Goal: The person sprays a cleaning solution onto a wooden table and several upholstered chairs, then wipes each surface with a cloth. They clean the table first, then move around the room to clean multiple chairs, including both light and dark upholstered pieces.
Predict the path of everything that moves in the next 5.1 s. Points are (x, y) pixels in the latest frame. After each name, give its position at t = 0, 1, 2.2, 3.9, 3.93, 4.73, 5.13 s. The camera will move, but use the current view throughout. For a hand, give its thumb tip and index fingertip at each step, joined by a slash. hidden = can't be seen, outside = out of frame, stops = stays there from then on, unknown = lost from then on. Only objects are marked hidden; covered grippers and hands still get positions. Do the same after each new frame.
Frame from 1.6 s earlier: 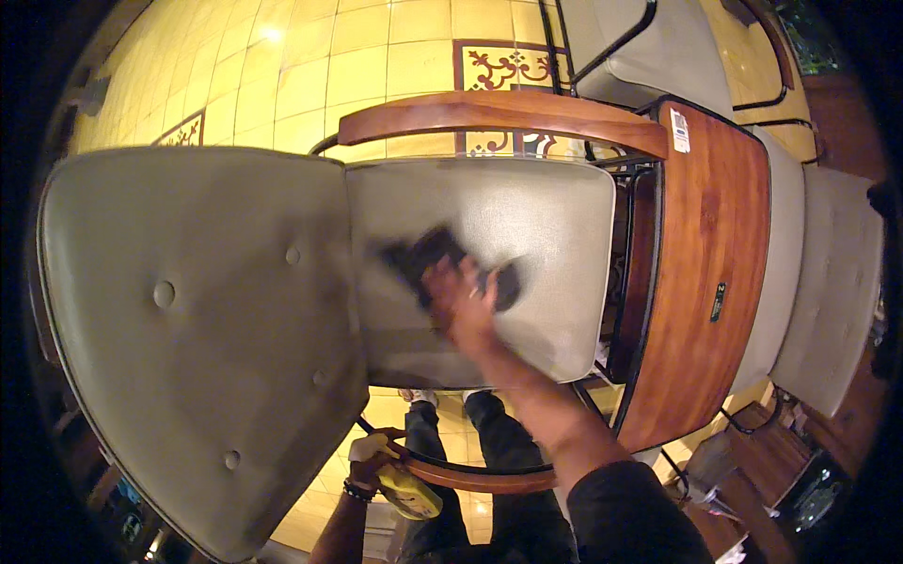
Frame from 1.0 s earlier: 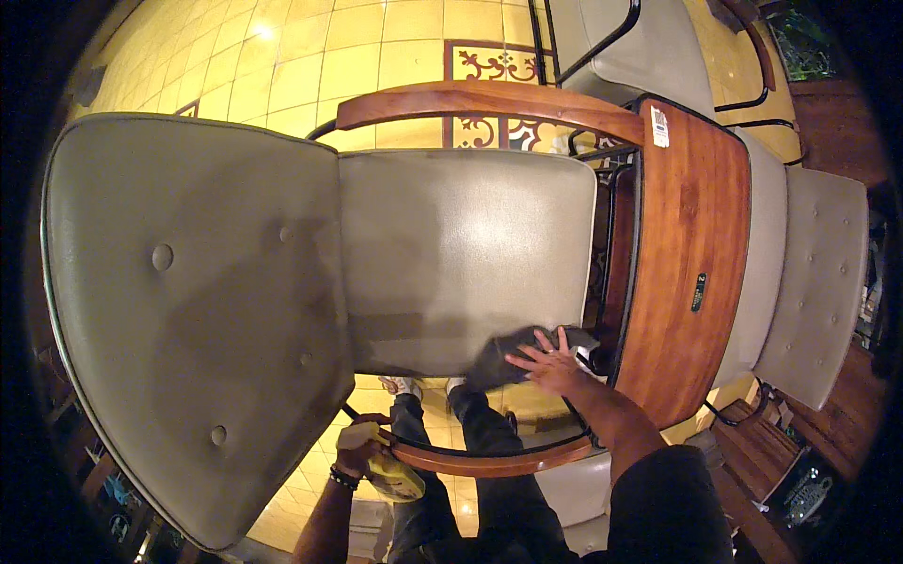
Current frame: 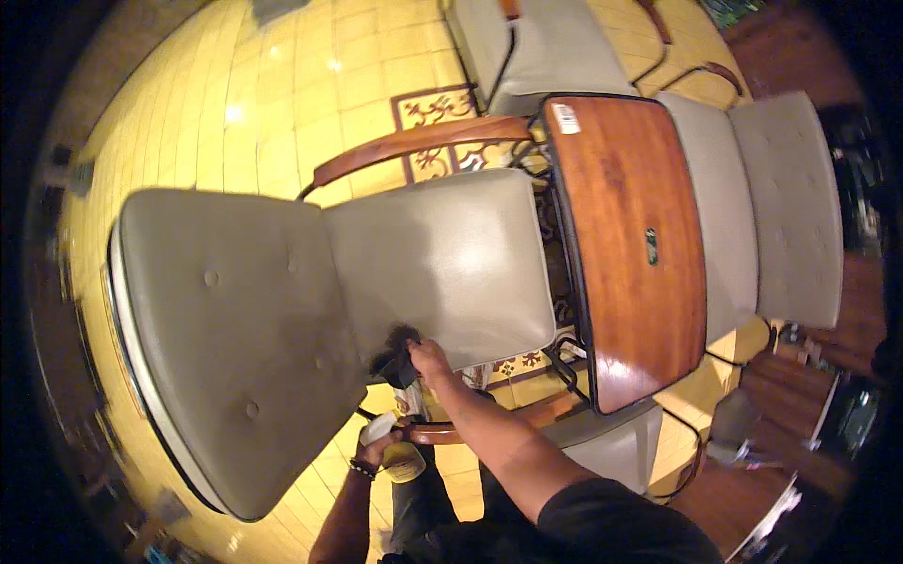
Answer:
dark grey cleaning cloth: (395, 360) outside outside hidden hidden (147, 398) (81, 373)
yellow spray bottle: (395, 451) (568, 525) (547, 509) outside outside (223, 538) (205, 535)
grey armchair with wooden armrests: (353, 296) (353, 296) (647, 536) (221, 430) (221, 430) hidden hidden
left hand: (397, 434)/(397, 418) (571, 538)/(578, 520) (570, 496)/(569, 494) (305, 562)/(302, 558) (303, 561)/(300, 558) (217, 531)/(220, 531) (195, 527)/(203, 531)
right hand: (406, 342)/(413, 346) outside/(455, 562) outside (270, 496)/(291, 478) (266, 490)/(286, 473) (139, 393)/(146, 394) (72, 367)/(77, 365)

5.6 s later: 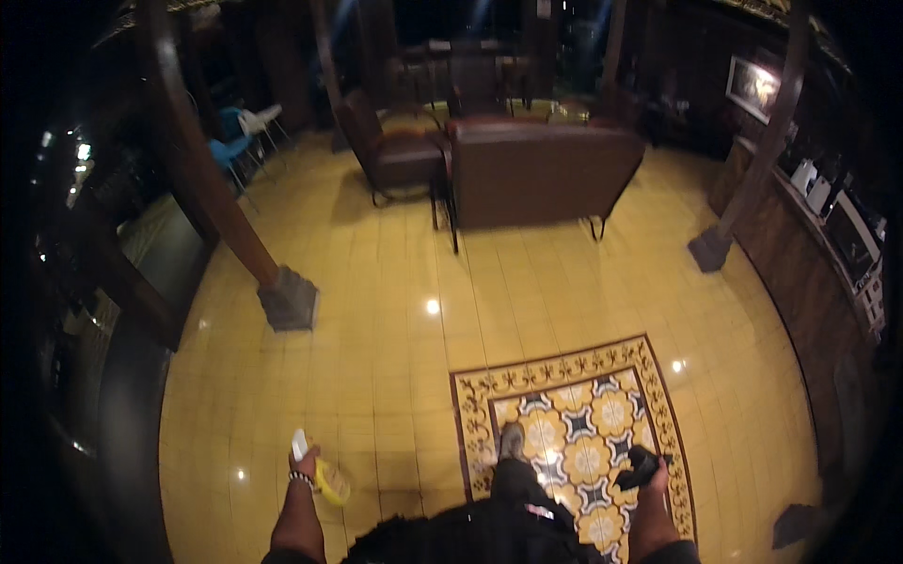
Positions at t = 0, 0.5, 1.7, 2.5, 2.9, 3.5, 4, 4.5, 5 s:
dark grey cleaning cloth: (638, 468) (663, 323) (609, 242) (632, 215) (587, 134) (482, 135) (611, 134) (649, 151) (636, 134)
yellow spray bottle: (322, 472) (376, 409) (448, 242) (512, 160) (491, 166) (455, 191) (518, 155) (546, 144) (545, 145)
left hand: (316, 449)/(308, 444) (368, 385)/(362, 381) (457, 231)/(451, 231) (513, 152)/(509, 154) (492, 157)/(489, 159) (460, 182)/(457, 185) (524, 153)/(521, 154) (545, 137)/(540, 138) (545, 139)/(541, 141)
right hand: (664, 455)/(654, 452) (681, 311)/(670, 313) (624, 231)/(618, 237) (645, 202)/(640, 210) (574, 147)/(583, 144) (490, 146)/(486, 131) (610, 141)/(614, 131) (653, 149)/(656, 159) (627, 139)/(630, 137)

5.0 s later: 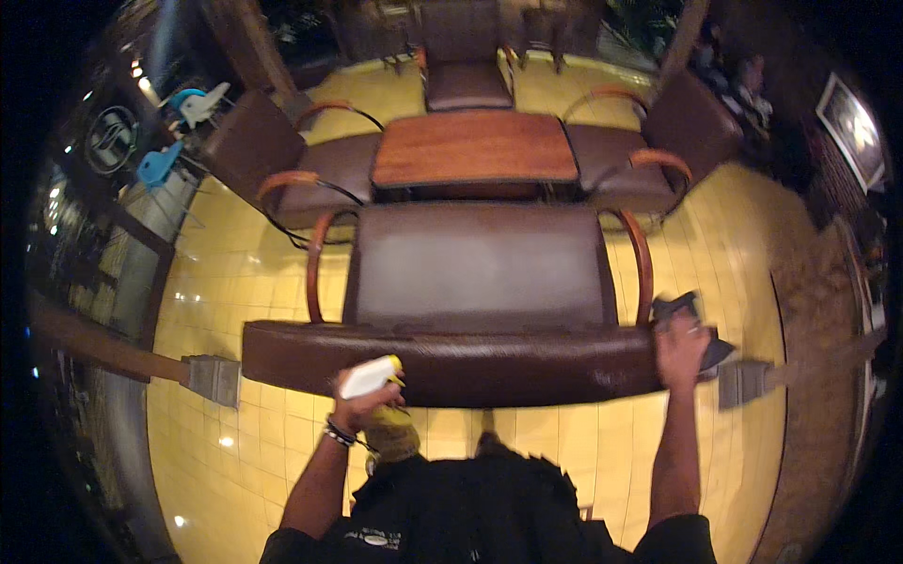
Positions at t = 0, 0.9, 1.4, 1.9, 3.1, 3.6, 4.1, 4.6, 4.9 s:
dark grey cleaning cloth: (689, 324) (320, 311) (275, 305) (308, 288) (328, 271) (330, 294) (332, 365) (327, 411) (304, 382)
yellow spray bottle: (385, 415) (295, 454) (255, 341) (271, 303) (274, 216) (298, 251) (295, 296) (306, 281) (360, 260)
brown leather two-seat sofa: (477, 310) (477, 310) (477, 310) (477, 310) (483, 344) (495, 342) (504, 375) (517, 403) (506, 404)
left hand: (394, 389)/(396, 376) (299, 439)/(299, 428) (266, 334)/(267, 321) (288, 292)/(295, 281) (285, 217)/(293, 212) (311, 249)/(331, 239) (302, 307)/(328, 297) (313, 298)/(328, 298) (370, 280)/(380, 280)
right hand: (658, 336)/(672, 322) (276, 321)/(305, 315) (271, 296)/(290, 304) (325, 267)/(324, 283) (319, 292)/(335, 280) (314, 310)/(335, 306) (319, 384)/(339, 377) (325, 428)/(335, 425) (297, 393)/(307, 401)

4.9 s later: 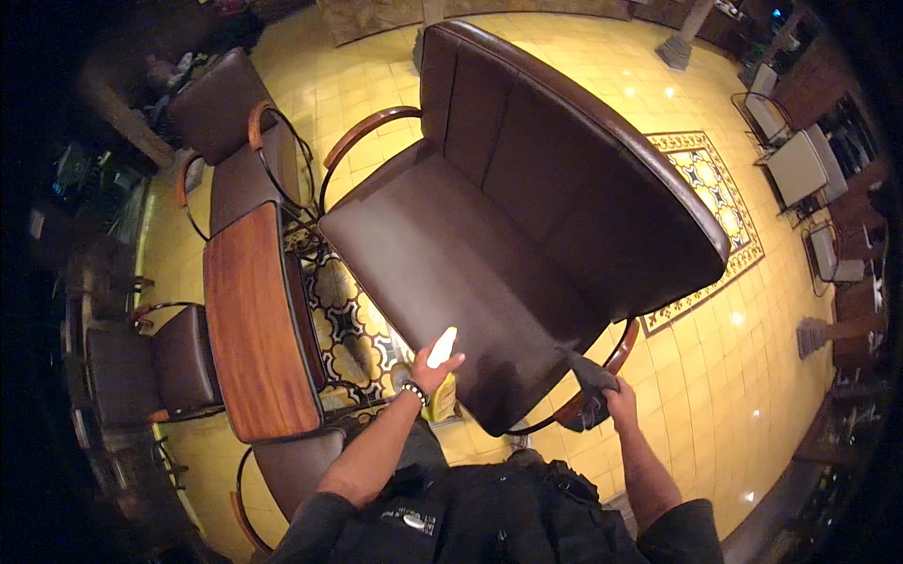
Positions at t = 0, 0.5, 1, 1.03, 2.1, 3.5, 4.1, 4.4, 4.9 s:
dark grey cleaning cloth: (590, 391) (530, 433) (486, 387) (484, 385) (488, 120) (442, 131) (467, 180) (555, 128) (550, 215)
yellow spray bottle: (442, 378) (353, 297) (340, 288) (341, 290) (377, 129) (377, 132) (378, 134) (423, 118) (518, 78)
left hand: (461, 354)/(456, 346) (373, 275)/(367, 267) (365, 285)/(365, 274) (367, 291)/(369, 281) (388, 108)/(396, 110) (380, 135)/(385, 132) (380, 135)/(384, 134) (428, 112)/(436, 115) (539, 67)/(543, 82)
right hand: (605, 388)/(605, 377) (547, 431)/(544, 425) (499, 397)/(499, 394) (498, 396)/(499, 394) (476, 113)/(485, 122) (426, 128)/(430, 122) (467, 183)/(468, 185) (523, 124)/(545, 123) (555, 191)/(557, 208)

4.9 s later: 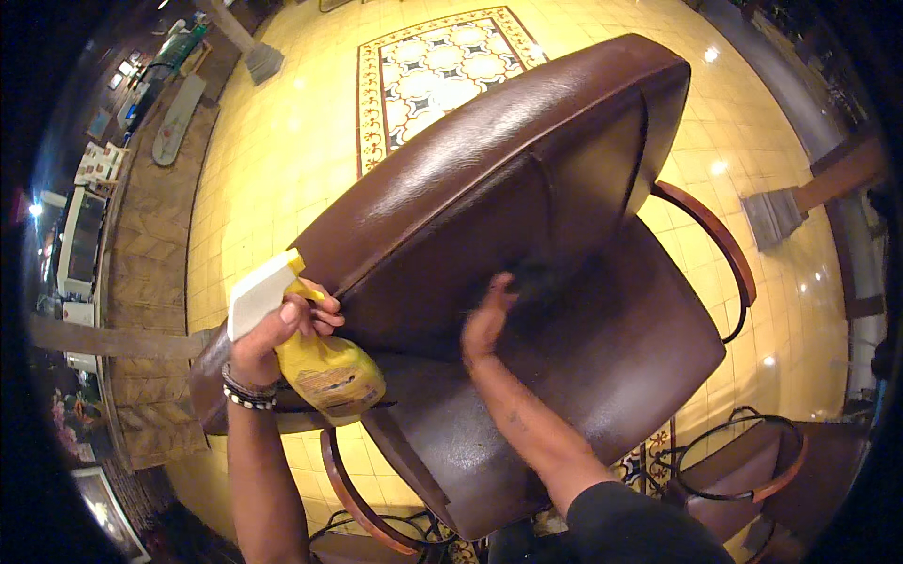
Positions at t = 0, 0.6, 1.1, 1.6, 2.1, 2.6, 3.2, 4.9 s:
dark grey cleaning cloth: (525, 285) (585, 210) (572, 268) (641, 201) (647, 252) (515, 351) (567, 359) (697, 366)
yellow spray bottle: (316, 355) (365, 312) (362, 317) (360, 323) (366, 303) (351, 406) (458, 538) (524, 533)
left hand: (290, 307)/(319, 292) (325, 259)/(338, 239) (322, 271)/(329, 254) (310, 278)/(316, 259) (302, 257)/(326, 259) (365, 412)/(355, 388) (464, 536)/(465, 531) (535, 540)/(535, 534)
right hand: (495, 275)/(505, 267) (543, 222)/(549, 209) (599, 233)/(577, 229) (631, 195)/(632, 195) (627, 267)/(629, 252) (476, 384)/(475, 366) (554, 373)/(560, 350) (670, 372)/(694, 364)

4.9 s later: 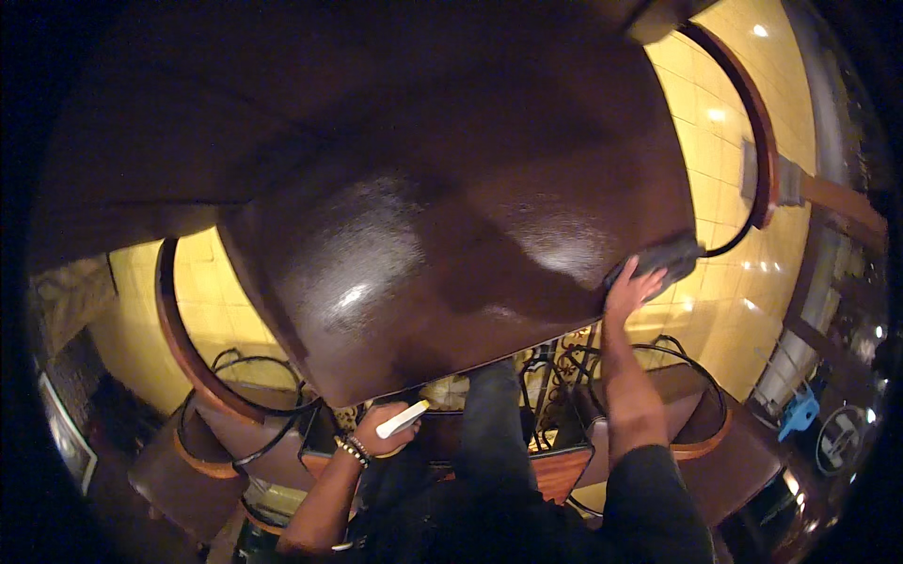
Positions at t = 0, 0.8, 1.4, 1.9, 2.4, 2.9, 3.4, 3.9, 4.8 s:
dark grey cleaning cloth: (660, 265) (278, 241) (603, 306) (710, 200) (732, 221) (715, 191) (672, 326) (680, 340) (691, 393)
yellow spray bottle: (402, 422) (338, 463) (344, 460) (461, 462) (562, 444) (704, 428) (760, 401) (730, 465) (623, 522)
brown leather two-seat sofa: (409, 141) (409, 141) (409, 141) (409, 141) (409, 141) (439, 202) (521, 341) (535, 386) (550, 497)
left hand: (415, 433)/(415, 425) (342, 461)/(340, 452) (351, 450)/(346, 435) (479, 458)/(460, 444) (571, 438)/(551, 434) (708, 422)/(694, 422) (758, 399)/(749, 401) (719, 474)/(705, 480) (593, 541)/(588, 539)
right hand: (627, 258)/(657, 262) (301, 307)/(277, 291) (640, 303)/(643, 307) (709, 185)/(715, 173) (724, 196)/(707, 195) (708, 180)/(693, 192) (667, 328)/(652, 326) (673, 352)/(662, 342) (684, 409)/(674, 388)

